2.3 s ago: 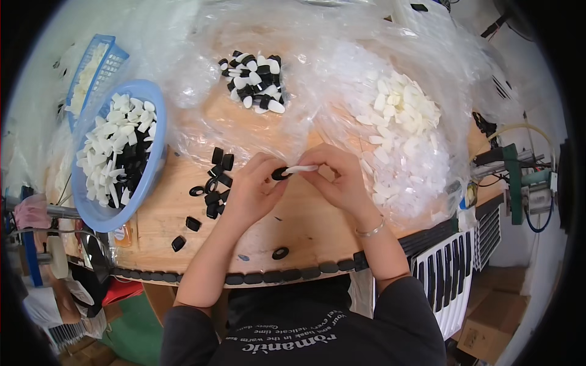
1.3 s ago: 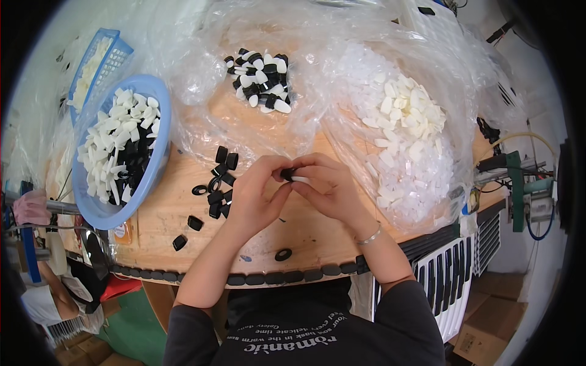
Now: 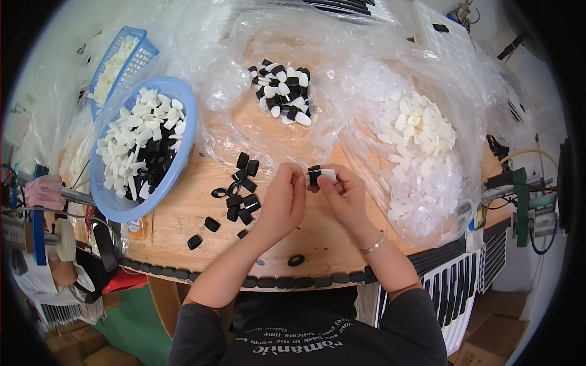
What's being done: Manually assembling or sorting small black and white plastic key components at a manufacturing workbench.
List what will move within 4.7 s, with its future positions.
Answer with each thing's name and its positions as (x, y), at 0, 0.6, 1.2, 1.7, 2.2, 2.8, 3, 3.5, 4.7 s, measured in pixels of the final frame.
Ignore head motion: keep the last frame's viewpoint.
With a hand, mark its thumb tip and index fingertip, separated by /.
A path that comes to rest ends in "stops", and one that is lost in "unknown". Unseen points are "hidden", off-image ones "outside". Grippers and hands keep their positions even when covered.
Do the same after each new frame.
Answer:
black oval plastic collar: (314, 175) (313, 176) (315, 178) (315, 177) (314, 180) (317, 187) (317, 189) (317, 187) (310, 181)
white tapered plastic piece: (327, 176) (326, 178) (314, 179) (313, 179) (314, 181) (316, 186) (317, 188) (317, 187) hidden
left hand: (301, 179)/(301, 179) (302, 179)/(303, 179) (298, 183)/(297, 179) (304, 186)/(305, 180) (305, 189)/(304, 183) (299, 190)/(304, 182) (305, 192)/(310, 181) (307, 195)/(315, 187) (306, 190)/(309, 167)
right hand: (319, 179)/(313, 171) (314, 185)/(313, 172) (315, 187)/(332, 166) (317, 187)/(333, 176) (318, 190)/(326, 176) (318, 195)/(324, 184) (318, 197)/(323, 187) (316, 196)/(322, 185) (313, 195)/(314, 183)

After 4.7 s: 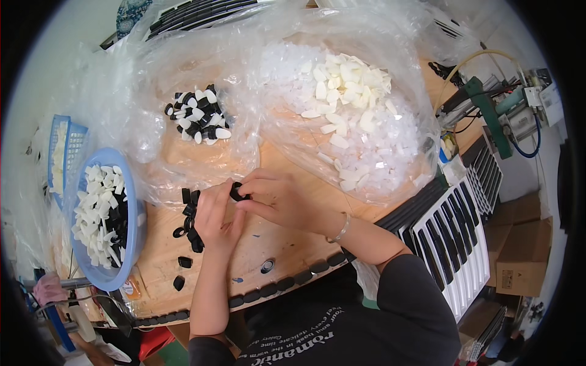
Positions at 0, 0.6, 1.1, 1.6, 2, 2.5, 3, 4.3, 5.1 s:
black oval plastic collar: (238, 192) (229, 199) (230, 198) (236, 201) (242, 205) (235, 203) (230, 204) (244, 200) (237, 202)
white tapered plastic piece: hidden (228, 199) (230, 198) (235, 201) (242, 206) (235, 205) (229, 204) hidden hidden
small translucent plastic insert: hidden hidden hidden hidden hidden hidden (325, 153) (250, 201) (239, 202)
left hand: (242, 201)/(230, 181) (239, 210)/(220, 185) (239, 208)/(222, 185) (252, 214)/(227, 185) (257, 221)/(236, 190) (246, 218)/(232, 189) (238, 214)/(215, 187) (244, 204)/(233, 189) (247, 204)/(228, 186)
right hand: (245, 204)/(242, 193) (342, 153)/(336, 148) (333, 154)/(324, 150) (240, 211)/(245, 204) (243, 213)/(245, 205) (246, 211)/(244, 206) (330, 151)/(324, 147) (256, 204)/(258, 202) (240, 206)/(227, 196)

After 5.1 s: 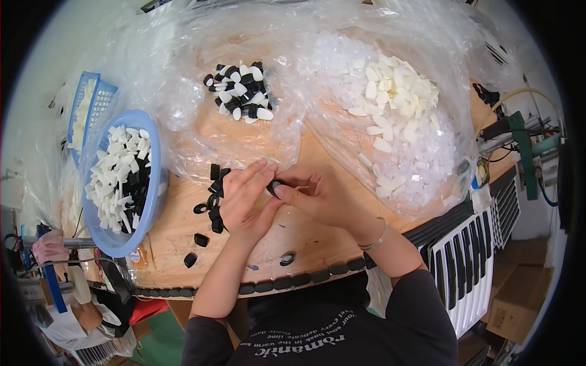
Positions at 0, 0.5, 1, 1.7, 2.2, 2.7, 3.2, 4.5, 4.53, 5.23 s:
black oval plastic collar: (276, 188) (273, 192) (274, 192) (252, 177) (266, 177) (278, 176) (271, 175) (298, 159) (296, 160) (269, 111)
white tapered plastic piece: hidden hidden hidden (251, 177) (264, 177) (277, 176) hidden (279, 168) (279, 169) (260, 119)
small translucent plastic insert: hidden hidden hidden hidden hidden (310, 147) (271, 175) hidden hidden hidden
left hand: (284, 192)/(270, 170) (283, 194)/(269, 172) (283, 195)/(272, 173) (263, 186)/(246, 158) (275, 186)/(260, 162) (283, 188)/(271, 164) (273, 185)/(263, 166) (263, 177)/(266, 174) (260, 175)/(263, 173) (216, 171)/(209, 171)
right hand: (278, 194)/(266, 180) (277, 196)/(267, 183) (273, 195)/(271, 187) (359, 136)/(353, 128) (354, 137)/(353, 133) (308, 156)/(302, 133) (276, 184)/(279, 177) (289, 169)/(282, 160) (289, 168)/(282, 160) (382, 129)/(383, 123)

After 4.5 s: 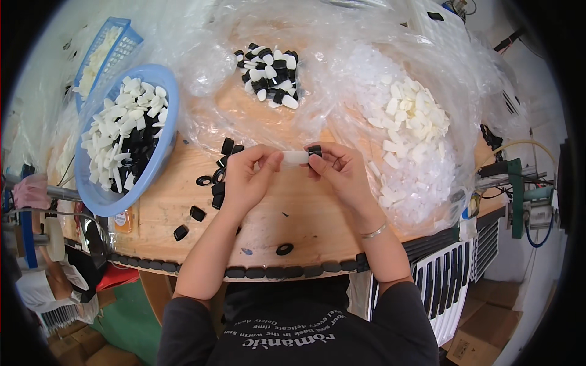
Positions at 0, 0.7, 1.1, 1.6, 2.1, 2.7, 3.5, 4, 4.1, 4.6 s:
black oval plastic collar: (314, 153) (299, 100) stops
white tapered plastic piece: (295, 157) (288, 105) stops
black oval plastic collar: (227, 145) (228, 143) (277, 154) (299, 176) (294, 173) (283, 157) (271, 139) (300, 160) (302, 160) (305, 165)
white tapered plastic piece: (389, 145) (391, 147) (396, 135) (309, 175) (306, 179) hidden hidden (304, 160) (303, 161) (300, 167)
left hand: (279, 158)/(281, 157) (229, 145)/(222, 144) (278, 162)/(280, 145) (301, 185)/(302, 152) (295, 182)/(297, 158) (264, 146)/(260, 137) (249, 143)/(246, 135) (285, 165)/(286, 163) (284, 163)/(286, 161) (290, 166)/(295, 163)
right hand: (311, 158)/(304, 149) (395, 145)/(397, 140) (391, 141)/(393, 130) (318, 176)/(314, 169) (307, 184)/(303, 173) (272, 152)/(276, 149) (275, 151)/(286, 134) (299, 176)/(314, 152) (301, 174)/(316, 151) (304, 179)/(325, 156)

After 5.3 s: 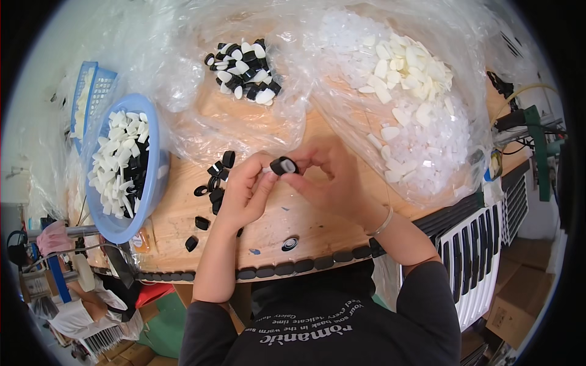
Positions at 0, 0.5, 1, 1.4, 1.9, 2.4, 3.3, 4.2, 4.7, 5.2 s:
black oval plastic collar: (283, 167) (283, 173) (278, 177) (284, 162) (261, 158) (270, 159) (279, 163) (267, 164) (278, 167) (282, 171)
white tapered plastic piece: (284, 167) (283, 173) (277, 177) (284, 162) (261, 158) (270, 159) (277, 163) (267, 164) hidden hidden
small translucent plastic insert: hidden hidden hidden hidden hidden hidden (285, 161) (270, 166) (279, 167) hidden
left hand: (274, 173)/(279, 168) (273, 177)/(277, 171) (269, 180)/(274, 169) (275, 170)/(273, 152) (266, 167)/(256, 144) (271, 169)/(266, 144) (279, 168)/(269, 149) (270, 171)/(256, 151) (274, 171)/(267, 151) (279, 171)/(275, 152)
right hand: (287, 178)/(303, 152) (285, 186)/(297, 161) (280, 186)/(288, 169) (281, 179)/(290, 155) (352, 106)/(349, 98) (388, 118)/(389, 116) (295, 158)/(302, 152) (279, 182)/(276, 171) (285, 170)/(278, 157) (280, 170)/(273, 162)

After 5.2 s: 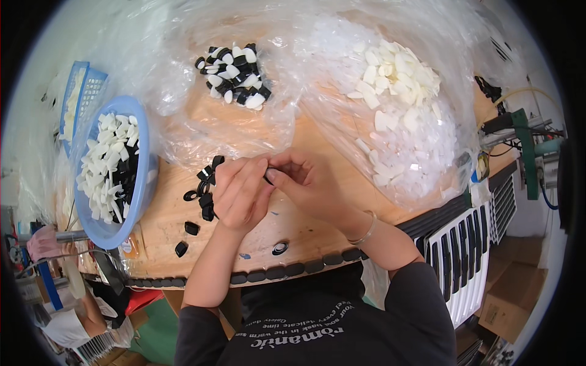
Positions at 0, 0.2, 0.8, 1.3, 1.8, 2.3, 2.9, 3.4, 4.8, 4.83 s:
black oval plastic collar: (271, 176) (268, 177) (257, 157) (257, 155) (262, 160) (272, 167) (274, 162) (286, 151) hidden hidden
white tapered plastic piece: hidden hidden (255, 157) (255, 155) hidden hidden hidden (270, 160) hidden hidden
black oval plastic collar: (218, 162) (218, 162) (218, 162) (218, 162) (218, 162) (218, 162) (218, 162) (218, 162) (237, 178) (236, 178)
small translucent plastic insert: hidden hidden hidden hidden (266, 154) (273, 165) hidden hidden hidden hidden
left hand: (268, 176)/(265, 157) (267, 177)/(264, 159) (256, 165)/(246, 144) (259, 165)/(249, 143) (262, 169)/(257, 149) (269, 174)/(265, 152) (273, 173)/(269, 150) (255, 162)/(256, 165) (242, 173)/(236, 163) (242, 174)/(234, 164)
right hand: (270, 175)/(263, 167) (266, 175)/(261, 168) (351, 84)/(346, 79) (337, 90)/(338, 88) (276, 169)/(278, 168) (274, 165)/(273, 155) (273, 169)/(270, 152) (283, 162)/(279, 148) (355, 96)/(355, 93) (355, 94)/(355, 90)

